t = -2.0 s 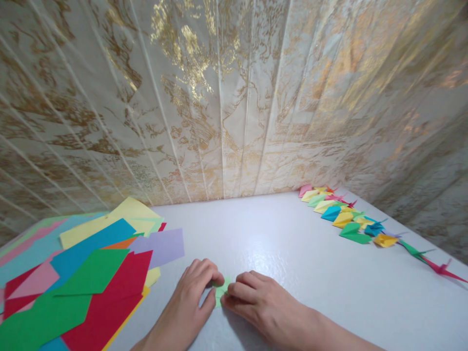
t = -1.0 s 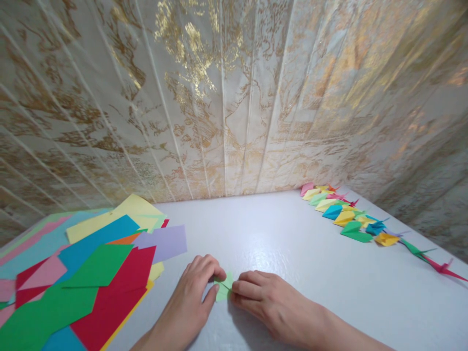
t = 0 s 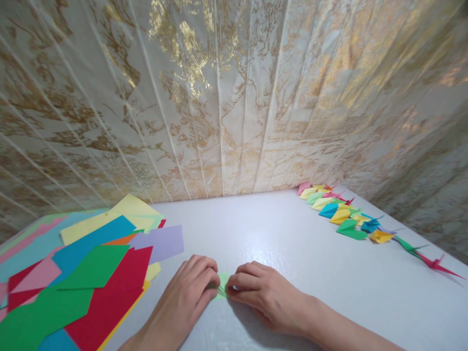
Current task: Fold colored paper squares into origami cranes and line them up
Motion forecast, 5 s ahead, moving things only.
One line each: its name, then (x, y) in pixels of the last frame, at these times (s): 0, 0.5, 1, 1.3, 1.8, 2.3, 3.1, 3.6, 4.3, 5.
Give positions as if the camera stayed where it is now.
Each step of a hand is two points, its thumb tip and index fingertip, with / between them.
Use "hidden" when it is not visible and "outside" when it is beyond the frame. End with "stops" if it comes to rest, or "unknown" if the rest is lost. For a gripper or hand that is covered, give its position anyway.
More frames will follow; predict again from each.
small light green folded paper: (222, 285) (222, 285) (220, 286) (218, 286) (217, 287) (222, 281) (230, 284) stops
left hand: (212, 286)/(217, 292) (216, 285)/(215, 293) (211, 286)/(219, 284) (210, 286)/(218, 280) (208, 289)/(223, 282) (216, 283)/(218, 277) (219, 302)/(235, 296) (217, 307)/(235, 303) (217, 309)/(236, 307) (210, 313)/(234, 307)
right hand: (238, 302)/(225, 301) (237, 307)/(222, 305) (232, 314)/(224, 307) (229, 312)/(224, 308) (232, 314)/(224, 311) (223, 311)/(227, 286) (236, 282)/(234, 289) (233, 284)/(235, 283) (238, 279)/(237, 281) (240, 284)/(239, 282)

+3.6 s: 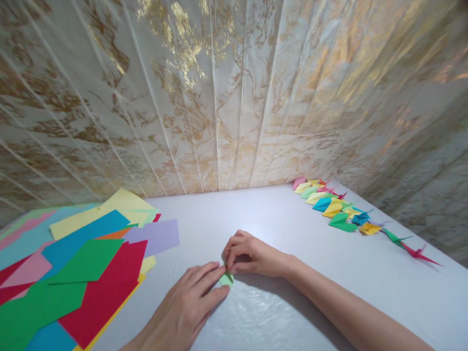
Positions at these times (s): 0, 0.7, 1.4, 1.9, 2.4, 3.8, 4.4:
left hand: (213, 298)/(230, 294) (212, 299)/(231, 297) (206, 304)/(229, 298) (207, 304)/(231, 295) (207, 304)/(235, 292) (204, 303)/(234, 292) (215, 293)/(228, 275)
right hand: (228, 275)/(230, 275) (233, 271)/(232, 273) (236, 275)/(234, 274) (230, 277)/(232, 273) (229, 276)/(232, 273) (252, 249)/(236, 244) (239, 287)/(232, 297)

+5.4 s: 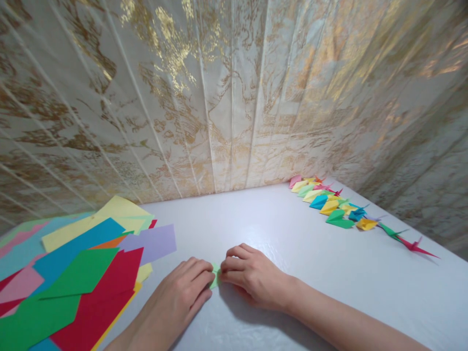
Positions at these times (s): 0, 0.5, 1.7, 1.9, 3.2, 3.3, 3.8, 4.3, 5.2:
small light green folded paper: (216, 277) (216, 275) (218, 271) (217, 272) (212, 257) (213, 257) (211, 257) (207, 256) (205, 252)
left hand: (209, 281)/(216, 288) (207, 277)/(216, 286) (209, 268)/(213, 279) (210, 268)/(214, 277) (194, 264)/(214, 263) (193, 266)/(214, 264) (197, 266)/(213, 265) (193, 263)/(209, 262) (185, 264)/(208, 254)
right hand: (231, 282)/(221, 285) (228, 288)/(225, 288) (227, 291)/(225, 292) (228, 292)/(224, 290) (224, 280)/(212, 274) (227, 281)/(213, 276) (221, 279)/(215, 276) (231, 274)/(216, 274) (220, 277)/(210, 269)

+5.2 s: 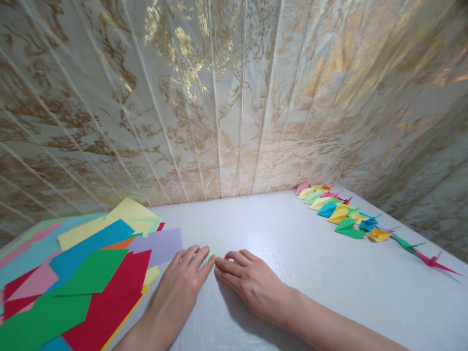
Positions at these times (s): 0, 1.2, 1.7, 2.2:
left hand: (192, 269)/(215, 258) (212, 259)/(212, 268) (206, 252)/(202, 266) (215, 251)/(206, 266)
right hand: (226, 283)/(216, 275) (222, 261)/(219, 266) (223, 249)/(220, 256) (213, 253)/(220, 264)

